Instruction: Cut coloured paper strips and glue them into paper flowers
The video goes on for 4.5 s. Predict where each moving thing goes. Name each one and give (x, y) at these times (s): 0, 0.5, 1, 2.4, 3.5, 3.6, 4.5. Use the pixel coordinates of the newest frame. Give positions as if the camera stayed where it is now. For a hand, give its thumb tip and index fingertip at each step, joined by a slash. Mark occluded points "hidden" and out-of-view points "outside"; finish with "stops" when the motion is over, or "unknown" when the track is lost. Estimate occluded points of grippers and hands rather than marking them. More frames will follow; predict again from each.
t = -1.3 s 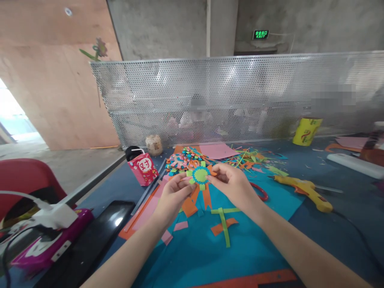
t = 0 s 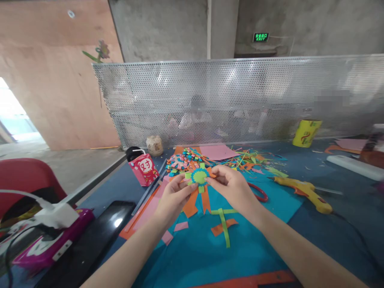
paper flower rosette with orange tails: (200, 178) (200, 179) (199, 179) (194, 187) (206, 179) (202, 189) (196, 205)
left hand: (195, 185)/(189, 179) (196, 184)/(191, 179) (195, 184)/(189, 176) (192, 183)/(190, 169) (195, 184)/(192, 167) (195, 184)/(190, 165) (201, 192)/(196, 175)
right hand: (207, 178)/(210, 178) (207, 179)/(210, 179) (207, 179)/(210, 179) (206, 205)/(207, 203) (211, 174)/(215, 177) (210, 175)/(209, 173) (201, 195)/(201, 185)

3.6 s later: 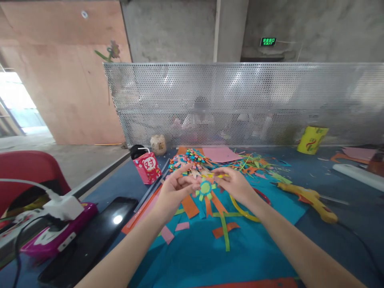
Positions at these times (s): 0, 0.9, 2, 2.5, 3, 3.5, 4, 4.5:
paper flower rosette with orange tails: (206, 190) (200, 204) stops
left hand: (199, 184)/(195, 165) (205, 193)/(200, 175) (204, 190)/(199, 174) (204, 193)/(198, 173) (204, 197)/(199, 172) (203, 197)/(200, 171) (203, 196)/(202, 175) (202, 196)/(200, 170)
right hand: (213, 176)/(213, 174) (204, 195)/(205, 185) (207, 193)/(207, 187) (206, 194)/(206, 190) (204, 198)/(206, 196) (205, 200)/(206, 196) (206, 196)/(205, 196) (207, 197)/(204, 195)

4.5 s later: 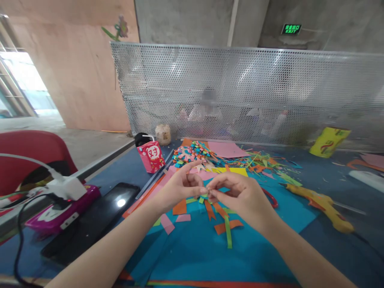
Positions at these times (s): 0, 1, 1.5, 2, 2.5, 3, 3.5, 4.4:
left hand: (206, 191)/(205, 163) (200, 187)/(202, 168) (202, 192)/(212, 187) (210, 203)/(232, 207) (214, 210)/(229, 209) (214, 209)/(232, 211) (215, 211)/(233, 216) (203, 178)/(203, 162)

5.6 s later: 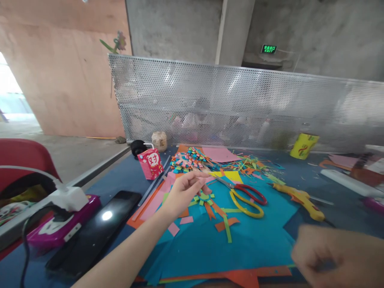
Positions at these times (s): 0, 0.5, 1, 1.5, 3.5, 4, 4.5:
left hand: (205, 179)/(210, 177) (216, 193)/(219, 182) (223, 238)/(233, 195) (195, 180)/(192, 175) (191, 188)/(190, 184) (191, 188)/(191, 185) (202, 199)/(205, 187)

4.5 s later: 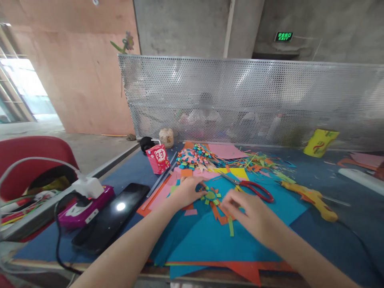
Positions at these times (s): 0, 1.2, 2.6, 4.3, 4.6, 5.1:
paper flower rosette with orange tails: (211, 196) (196, 169) (195, 170) (204, 182) (206, 183) (216, 172)
left hand: (206, 193)/(209, 182) (191, 163)/(188, 158) (190, 167)/(186, 163) (199, 171)/(194, 165) (202, 173)/(198, 166) (211, 180)/(206, 169)
right hand: (223, 211)/(221, 212) (230, 195)/(217, 187) (237, 191)/(225, 183) (270, 252)/(256, 221) (212, 189)/(209, 184) (216, 174)/(213, 176)

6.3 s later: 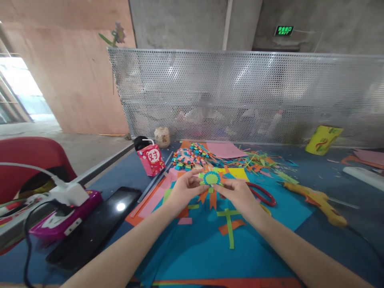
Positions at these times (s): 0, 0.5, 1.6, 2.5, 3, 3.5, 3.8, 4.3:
yellow hot glue gun: (316, 199) (316, 199) (316, 199) (316, 199) (293, 184) (262, 162) (221, 172) (219, 172)
left hand: (209, 187)/(204, 172) (204, 182)/(203, 171) (196, 200)/(202, 182) (194, 182)/(193, 180) (194, 174)/(191, 176) (193, 174)/(191, 176) (194, 176)/(189, 179) (193, 175)/(190, 180)
right hand: (212, 186)/(218, 195) (217, 181)/(219, 184) (222, 181)/(222, 187) (223, 179)/(221, 171) unknown

